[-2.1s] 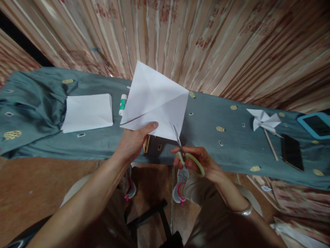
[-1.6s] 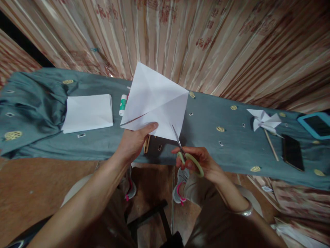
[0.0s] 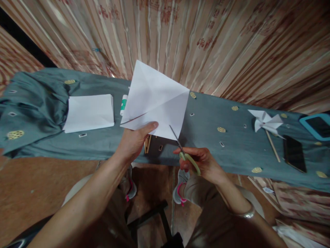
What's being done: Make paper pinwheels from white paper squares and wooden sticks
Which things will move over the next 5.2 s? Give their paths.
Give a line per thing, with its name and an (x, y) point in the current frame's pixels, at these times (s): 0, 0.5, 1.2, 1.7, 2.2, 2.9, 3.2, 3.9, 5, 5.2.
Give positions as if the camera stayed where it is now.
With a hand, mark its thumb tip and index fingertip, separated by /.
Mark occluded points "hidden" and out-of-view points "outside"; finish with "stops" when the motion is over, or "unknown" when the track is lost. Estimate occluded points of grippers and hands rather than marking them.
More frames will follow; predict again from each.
creased white paper square with diagonal cuts: (156, 105) (160, 111) (160, 113) (164, 113) (164, 113) (166, 116) (166, 116) (160, 112) (181, 144) (183, 126)
scissors with light green handles: (184, 154) (184, 153) (184, 152) (185, 152) (185, 152) (185, 152) (185, 152) (185, 155) (211, 137) (213, 131)
left hand: (159, 122)/(153, 107) (164, 126)/(159, 112) (165, 127)/(160, 114) (166, 129)/(163, 120) (167, 129)/(164, 119) (169, 132)/(164, 119) (168, 132)/(165, 120) (165, 127)/(160, 116) (175, 150)/(174, 144) (162, 126)/(172, 131)
right hand: (179, 164)/(174, 154) (178, 165)/(173, 153) (178, 162)/(174, 153) (179, 163)/(176, 158) (179, 162)/(183, 165) (178, 163)/(182, 161) (178, 161)/(180, 160) (182, 169)/(177, 158) (198, 144)/(199, 135) (198, 132)/(202, 127)

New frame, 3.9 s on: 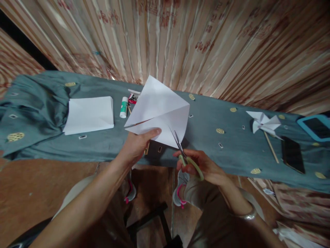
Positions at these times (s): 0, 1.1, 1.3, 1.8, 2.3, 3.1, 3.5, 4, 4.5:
creased white paper square with diagonal cuts: (159, 114) (180, 145) (182, 128) (168, 125) (153, 110) (156, 115) stops
scissors with light green handles: (184, 156) (210, 139) (211, 132) (196, 138) (182, 157) stops
left hand: (164, 129)/(160, 117) (174, 151)/(173, 146) (161, 128)/(171, 132) (169, 130)/(162, 118) (158, 124)/(149, 109) (161, 127)/(152, 110) (162, 127)/(153, 111) (161, 127)/(152, 110) (161, 126)/(149, 107)
right hand: (181, 170)/(176, 159) (197, 146)/(198, 137) (197, 134)/(201, 129) (185, 138)/(183, 135) (174, 166)/(170, 160) stops

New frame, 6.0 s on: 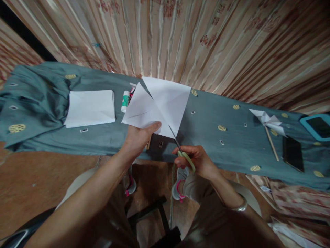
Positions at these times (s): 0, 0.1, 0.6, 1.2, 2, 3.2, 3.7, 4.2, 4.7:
creased white paper square with diagonal cuts: (157, 107) (157, 107) (163, 111) (162, 112) (164, 113) (165, 115) (162, 111) (178, 142) (178, 126)
scissors with light green handles: (181, 152) (181, 152) (182, 150) (182, 150) (182, 150) (182, 150) (201, 141) (209, 135) (208, 131)
left hand: (162, 122)/(156, 109) (162, 123)/(157, 110) (165, 125)/(159, 113) (165, 125)/(160, 114) (167, 128)/(163, 117) (169, 130)/(165, 119) (162, 127)/(156, 114) (169, 147)/(168, 138) (165, 130)/(168, 125)
right hand: (173, 162)/(173, 156) (172, 163)/(174, 156) (172, 162)/(173, 155) (172, 162)/(174, 155) (173, 163)/(175, 155) (172, 160)/(174, 156) (197, 144)/(189, 139) (196, 138)/(198, 134) (196, 131)/(199, 130)

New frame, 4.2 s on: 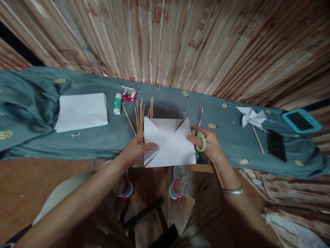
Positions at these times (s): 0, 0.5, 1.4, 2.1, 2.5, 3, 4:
creased white paper square with diagonal cuts: (169, 141) (169, 126) (141, 105) (145, 107) stops
scissors with light green handles: (197, 132) (197, 129) (169, 151) stops
left hand: (160, 146)/(160, 138) (156, 130)/(159, 125) (134, 110)/(135, 104) (138, 113)/(141, 107) (139, 114)/(141, 108) (138, 113)/(140, 108) (137, 112)/(138, 107)
right hand: (186, 137)/(188, 132) (186, 129)/(189, 129) (162, 159)/(159, 156) stops

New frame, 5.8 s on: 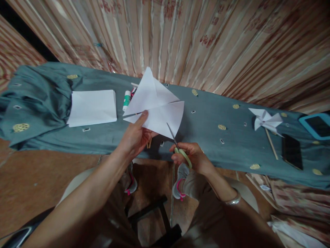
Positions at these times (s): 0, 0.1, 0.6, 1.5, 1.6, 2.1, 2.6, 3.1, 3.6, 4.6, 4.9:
creased white paper square with diagonal cuts: (155, 107) (156, 107) (159, 110) (159, 110) (159, 110) (163, 113) (163, 113) (163, 113) (163, 112) (163, 112) (158, 112)
left hand: (148, 112)/(151, 105) (149, 112)/(152, 107) (154, 114)/(156, 111) (153, 115)/(154, 108) (154, 115)/(154, 107) (155, 117)/(159, 112) (157, 116)/(159, 113) (156, 117)/(160, 114) (155, 118)/(159, 113) (157, 117)/(159, 112) (151, 113)/(154, 109)

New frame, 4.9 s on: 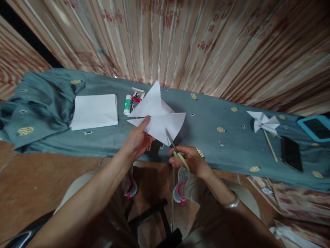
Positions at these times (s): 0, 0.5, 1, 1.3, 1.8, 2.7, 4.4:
creased white paper square with diagonal cuts: (158, 115) (158, 112) (163, 114) (172, 123) (184, 135) (180, 138) (176, 141)
scissors with light green handles: (176, 152) (186, 156) (202, 143) (213, 138) (215, 135) stops
left hand: (151, 117)/(154, 112) (147, 116)/(151, 109) (153, 117)/(155, 110) (160, 121)/(163, 119) (178, 131)/(177, 127) (165, 147)/(171, 132) (174, 156)/(180, 153)
right hand: (167, 161)/(169, 157) (177, 168)/(178, 161) (191, 147)/(191, 141) (208, 142)/(221, 131) (213, 139)/(218, 133) (190, 146)/(186, 142) (119, 108)/(115, 114)

